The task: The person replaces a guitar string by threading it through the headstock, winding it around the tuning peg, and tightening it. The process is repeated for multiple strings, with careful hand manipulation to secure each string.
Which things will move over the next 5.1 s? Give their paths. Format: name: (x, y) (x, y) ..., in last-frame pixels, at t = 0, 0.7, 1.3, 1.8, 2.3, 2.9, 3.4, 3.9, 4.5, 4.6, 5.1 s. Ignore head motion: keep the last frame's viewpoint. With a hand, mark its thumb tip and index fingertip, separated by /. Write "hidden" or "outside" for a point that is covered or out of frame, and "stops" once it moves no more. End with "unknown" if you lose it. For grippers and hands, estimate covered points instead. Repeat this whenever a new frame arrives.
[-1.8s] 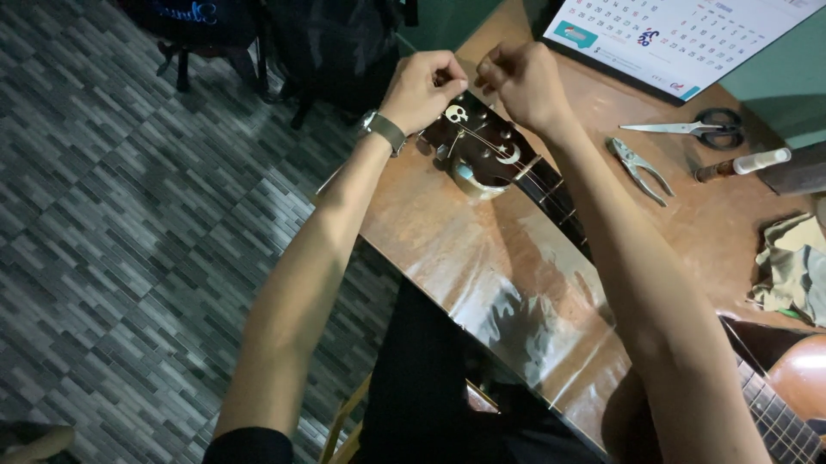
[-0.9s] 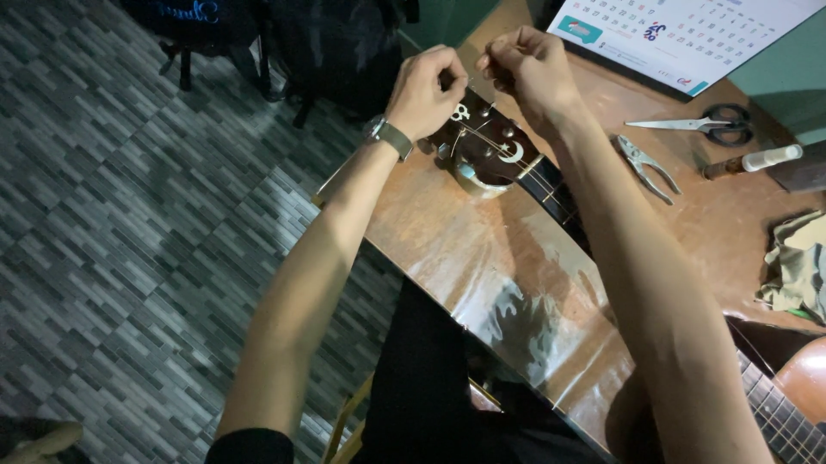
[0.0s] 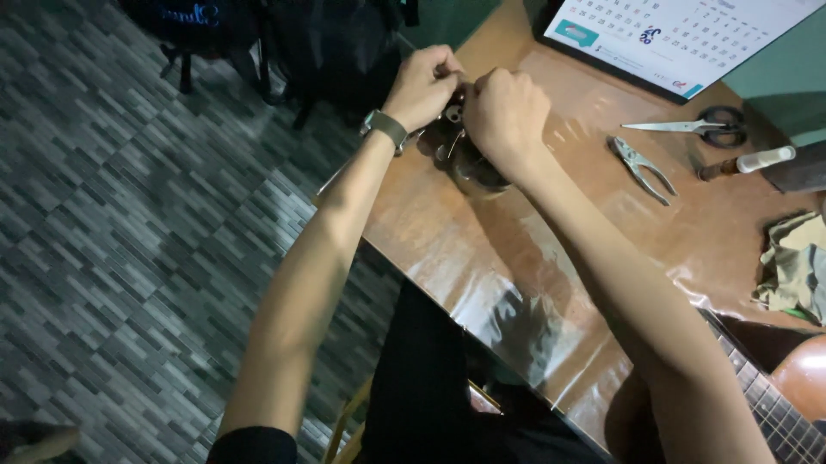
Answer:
thin metal guitar string: (466, 80) (477, 89) (465, 71) (470, 69) (477, 89) (468, 79) (476, 86) (481, 76) (478, 80) (477, 80) (482, 75)
left hand: (455, 77)/(459, 83) (465, 72)/(462, 78) (466, 73)/(474, 74) (467, 71)/(462, 78) (459, 73)/(466, 75) (460, 75)/(465, 78) (461, 72)/(465, 74) (472, 79)/(476, 80) (465, 91)/(465, 80) (460, 86)/(464, 88) (477, 78)/(459, 70)
right hand: (472, 81)/(483, 105) (489, 105)/(485, 96) (461, 73)/(461, 67) (492, 52)/(481, 66) (495, 91)/(480, 88) (479, 101)/(486, 94) (498, 95)/(482, 96) (492, 84)/(491, 74) (506, 75)/(485, 77) (509, 74)/(485, 78) (495, 48)/(486, 66)

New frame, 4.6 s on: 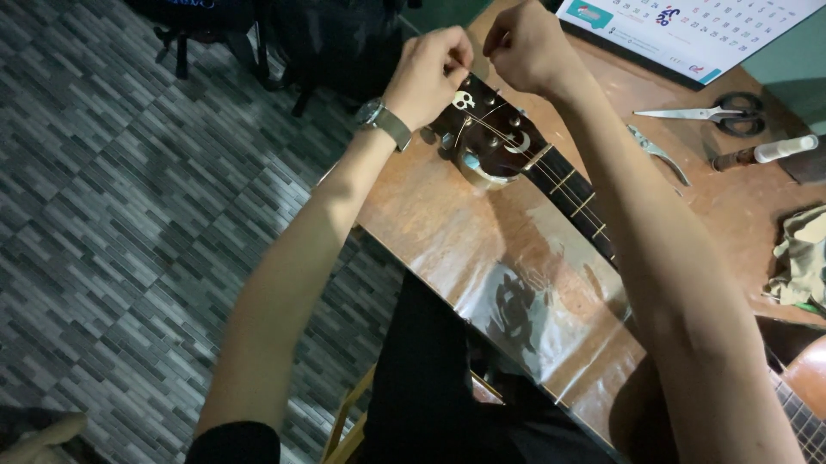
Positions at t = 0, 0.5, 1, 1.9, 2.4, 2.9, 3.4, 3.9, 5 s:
thin metal guitar string: (479, 59) (484, 54) (472, 62) (481, 63) (472, 57) (464, 56) (463, 42) (492, 4) outside
left hand: (461, 67)/(465, 68) (479, 58)/(460, 49) (470, 61)/(471, 56) (469, 54)/(469, 54) (466, 55)/(473, 53) (477, 62)/(483, 51) (472, 62)/(471, 59) outside unknown
right hand: (512, 53)/(488, 58) (497, 24)/(488, 45) (474, 64)/(477, 66) (491, 70)/(499, 69) (481, 73)/(470, 68) (476, 56)/(477, 58) (469, 47)/(468, 55) outside/(500, 4) outside

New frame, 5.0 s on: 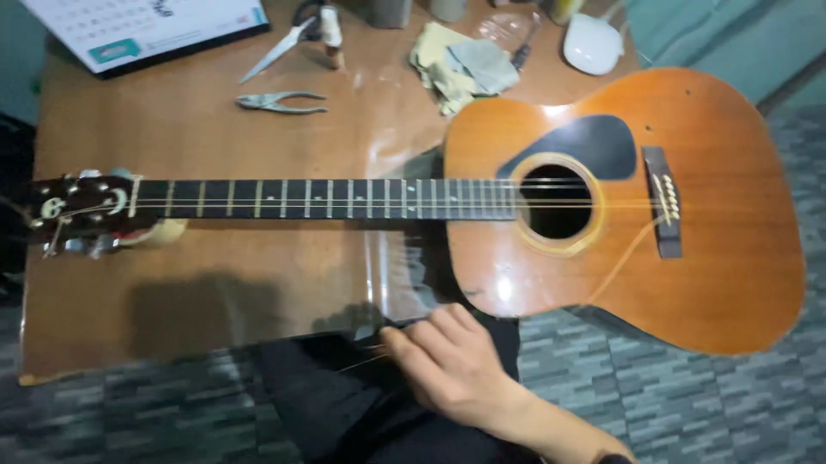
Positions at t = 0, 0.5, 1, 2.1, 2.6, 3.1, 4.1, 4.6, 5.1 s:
bronze guitar string: (387, 201) (387, 201) (387, 201) (387, 201) (526, 218) (479, 172) (451, 150) (399, 124) (391, 116)
silver tuning peg key: (39, 247) (39, 247) (39, 247) (343, 136) (340, 130) (333, 129) (343, 132) (350, 138) (344, 127)
right hand: (394, 346)/(387, 329) (346, 386)/(349, 385) (421, 393)/(432, 361) (618, 303)/(618, 292) (528, 206)/(532, 197) (487, 172)/(490, 165) (466, 156)/(468, 141) (410, 121)/(409, 117) (404, 118)/(400, 113)

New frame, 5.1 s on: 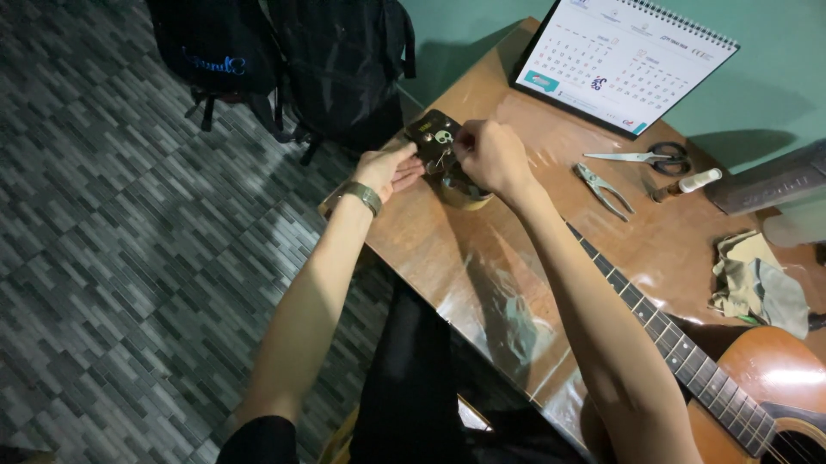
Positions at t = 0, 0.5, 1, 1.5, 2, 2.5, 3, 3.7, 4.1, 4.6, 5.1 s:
bronze guitar string: (456, 148) (453, 146) (447, 142) (439, 143) (447, 138) (438, 141) (443, 144) (439, 148) (442, 143) (451, 143) (459, 137)
left hand: (417, 142)/(415, 156) (417, 147)/(405, 147) (415, 148)/(412, 151) (430, 160)/(419, 154) (427, 161)/(421, 160) (435, 148)/(438, 140) stops
right hand: (459, 149)/(455, 144) (456, 148)/(452, 147) (452, 143)/(447, 148) (440, 142)/(439, 141) (446, 143)/(445, 144) (446, 139)/(446, 146) (455, 147)/(454, 139) (440, 150)/(440, 144) (451, 146)/(454, 142) (455, 146)/(459, 115) (471, 135)/(497, 94)

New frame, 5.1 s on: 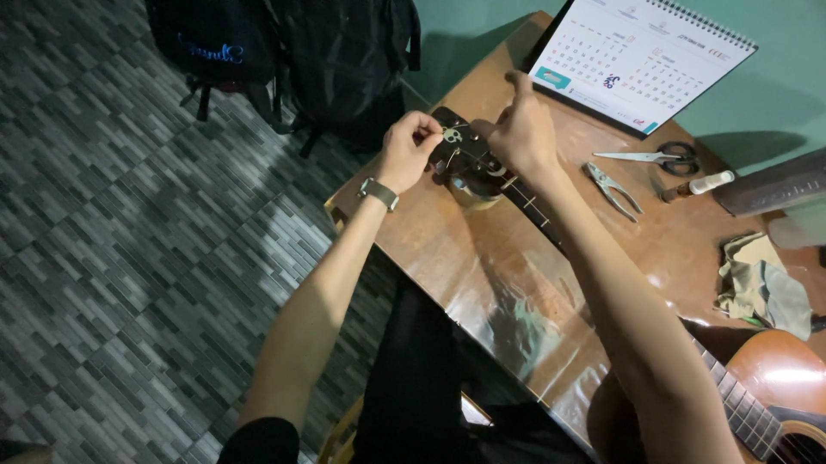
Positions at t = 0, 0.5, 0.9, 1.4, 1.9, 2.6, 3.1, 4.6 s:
left hand: (438, 136)/(438, 134) (442, 137)/(442, 134) (444, 144)/(442, 138) (444, 138)/(445, 134) (444, 134)/(444, 131) (454, 141)/(445, 138) (457, 136)/(444, 132) (440, 129)/(436, 132)
right hand: (473, 127)/(502, 86) (477, 129)/(485, 125) (488, 131)/(502, 125) (476, 135)/(464, 127) (462, 163)/(458, 145) (493, 131)/(498, 115) (487, 141)/(477, 125) (484, 128)/(490, 130)

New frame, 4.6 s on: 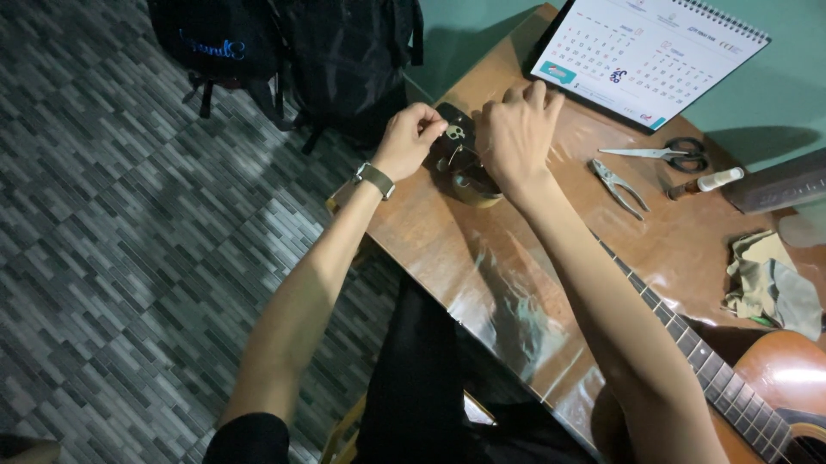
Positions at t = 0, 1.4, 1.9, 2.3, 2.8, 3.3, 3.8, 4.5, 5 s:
bronze guitar string: (461, 124) (439, 125) (453, 132) (439, 126) (450, 132) (428, 139) (437, 144) (465, 75) (466, 64)
left hand: (445, 125)/(440, 129) (436, 129)/(429, 137) (443, 137)/(434, 142) (452, 135)/(445, 134) (438, 134)/(438, 131) (432, 142)/(409, 131) (441, 152)/(427, 144) (460, 85)/(463, 83) (454, 68)/(453, 71)
right hand: (489, 125)/(496, 126) (444, 130)/(441, 126) (457, 103)/(456, 120) (432, 118)/(436, 122) (460, 127)/(458, 128) (448, 134)/(443, 132) (448, 121)/(446, 119) (468, 76)/(470, 87) (469, 80)/(474, 66)

